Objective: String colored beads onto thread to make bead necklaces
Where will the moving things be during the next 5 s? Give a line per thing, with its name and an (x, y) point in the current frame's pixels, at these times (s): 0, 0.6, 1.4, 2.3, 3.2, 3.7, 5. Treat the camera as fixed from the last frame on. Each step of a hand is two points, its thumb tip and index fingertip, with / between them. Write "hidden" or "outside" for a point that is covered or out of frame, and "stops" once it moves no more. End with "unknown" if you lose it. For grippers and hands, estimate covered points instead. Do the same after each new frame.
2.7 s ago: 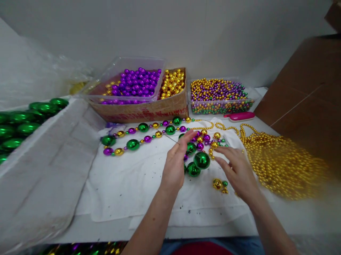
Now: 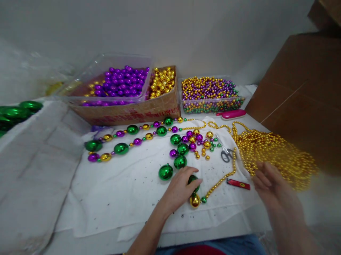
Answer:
long beading needle: (242, 159) (235, 159) (227, 161) (224, 167) (217, 175) (222, 163) (209, 177)
small gold bead: hidden hidden hidden (199, 162) (216, 172) (226, 178) (219, 196)
left hand: (200, 179)/(200, 172) (200, 143)/(204, 143) (208, 161)/(212, 159) (198, 164)/(198, 158) (213, 167)/(212, 162) (194, 149)/(198, 149) (182, 150)/(189, 151)
right hand: (262, 165)/(266, 167) (252, 174)/(255, 171) (255, 174)/(259, 175) (256, 175)/(261, 177) (222, 183)/(222, 186) (228, 184)/(226, 185) (222, 202)/(223, 205)

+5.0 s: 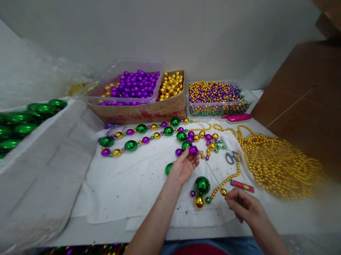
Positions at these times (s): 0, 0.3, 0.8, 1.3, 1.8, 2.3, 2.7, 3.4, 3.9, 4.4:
long beading needle: (214, 175) (213, 174) (209, 177) (210, 177) (213, 179) (198, 147) (215, 153) (235, 155) (220, 161) (216, 165)
small gold bead: (224, 192) (224, 192) (222, 198) (221, 196) (220, 192) (217, 183) (215, 176) stops
medium purple bead: (193, 151) (195, 151) (193, 150) (196, 153) (204, 161) (210, 165) (228, 179) (221, 179) stops
small green bead: hidden hidden hidden hidden hidden hidden hidden hidden (212, 147) (204, 149)
left hand: (189, 148)/(195, 150) (193, 152)/(193, 145) (192, 151)/(191, 144) (196, 154)/(194, 148) (204, 162)/(196, 146) (201, 147)/(201, 147) (209, 142)/(209, 143) (219, 153)/(221, 153) (212, 147)/(215, 145) (202, 149)/(204, 148)
right hand: (226, 199)/(227, 203) (227, 198)/(227, 203) (225, 204)/(226, 209) (224, 203)/(225, 208) (222, 198)/(221, 201) (221, 170)/(217, 161) (225, 167)/(221, 169) (239, 170)/(233, 169) (235, 185)/(231, 182) (235, 193)/(230, 189)

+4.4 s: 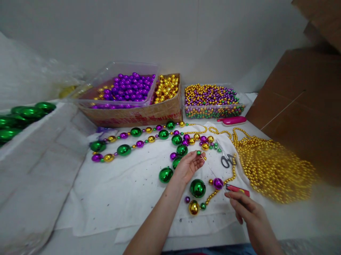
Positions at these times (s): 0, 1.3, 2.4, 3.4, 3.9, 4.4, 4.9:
long beading needle: (211, 170) (224, 169) (211, 173) (217, 177) (219, 179) (214, 177) (211, 176)
small green bead: (199, 153) (228, 185) (223, 194) (224, 193) (225, 193) (222, 192) (219, 191)
medium gold bead: (205, 147) (207, 144) (197, 153) (206, 160) (206, 165) (200, 160) (201, 158)
left hand: (197, 153)/(199, 153) (206, 145)/(208, 143) (194, 152)/(198, 149) (204, 159)/(207, 153) (207, 167)/(210, 157) (200, 158)/(202, 155) (199, 155)/(200, 155)
right hand: (231, 199)/(226, 195) (230, 195)/(228, 193) (227, 205)/(224, 204) (227, 204)/(225, 200) (229, 200)/(227, 198) (227, 201)/(225, 198) (223, 202)/(220, 198)

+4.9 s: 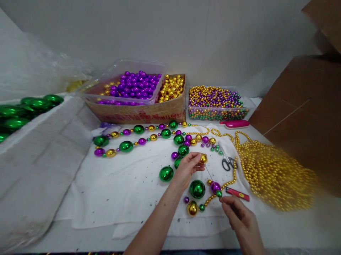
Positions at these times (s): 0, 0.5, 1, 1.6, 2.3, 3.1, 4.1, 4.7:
long beading needle: (211, 177) (216, 177) (201, 136) (221, 157) (215, 173) (213, 172) (211, 173) (204, 175)
medium gold bead: (202, 159) (216, 164) (213, 173) (223, 200) stops
small purple bead: hidden hidden hidden hidden (202, 151) (205, 153) (219, 189) (217, 196)
large green bead: (183, 150) (183, 150) (183, 150) (183, 150) (183, 150) (183, 150) (192, 148) (189, 149)
left hand: (201, 155)/(202, 156) (211, 161)/(213, 159) (204, 141)/(208, 140) (207, 147)/(208, 145) (200, 152)/(202, 149) (206, 155)/(203, 150) (191, 144)/(191, 143) (187, 149)/(188, 146)
right hand: (222, 204)/(220, 200) (219, 192)/(219, 194) (211, 166)/(207, 160) (228, 174)/(222, 168) (228, 195)/(223, 187) (223, 190)/(219, 190) (223, 195)/(221, 198) (220, 203)/(218, 208)

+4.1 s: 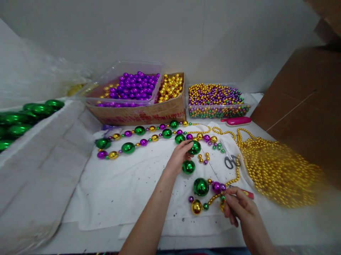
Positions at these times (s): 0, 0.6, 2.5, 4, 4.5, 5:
long beading needle: (214, 172) (207, 175) hidden hidden hidden (217, 165)
gold bead strand: (230, 182) (230, 182) (230, 182) (232, 176) (253, 142) (254, 142)
small gold bead: (210, 181) (210, 181) hidden hidden (205, 191) (207, 192)
small green bead: (223, 198) hidden hidden hidden (233, 171) (233, 171)
medium gold bead: (224, 208) (224, 208) (224, 208) hidden (228, 178) (229, 175)
small purple bead: (223, 188) (221, 194) hidden hidden (223, 181) (223, 178)
large green bead: (194, 147) (191, 149) (211, 168) (205, 185) (214, 185) (215, 184)
left hand: (193, 144)/(193, 143) (189, 148)/(190, 146) (215, 178)/(203, 152) (213, 205)/(215, 182) (199, 187)/(201, 174) (206, 158)/(206, 158)
right hand: (226, 194)/(225, 197) (224, 202)/(223, 207) unknown

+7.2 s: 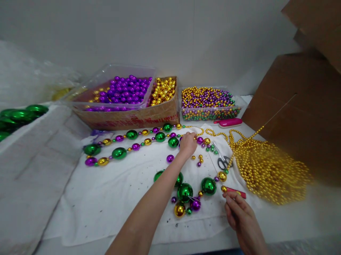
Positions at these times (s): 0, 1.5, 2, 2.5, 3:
long beading needle: (216, 173) (204, 178) (200, 181) (202, 181) (205, 182)
small gold bead: (224, 189) (214, 197) (213, 202) (212, 200) (212, 197)
medium purple bead: hidden (190, 160) (187, 159) (190, 162) (194, 168)
left hand: (195, 140)/(198, 139) (187, 156)/(191, 153) (185, 157)/(186, 155) (188, 163)/(187, 156) (195, 171)/(190, 157)
right hand: (227, 196)/(225, 196) (218, 204)/(215, 202) (218, 210)/(215, 209) (217, 208)/(215, 207) (217, 206)/(214, 203)

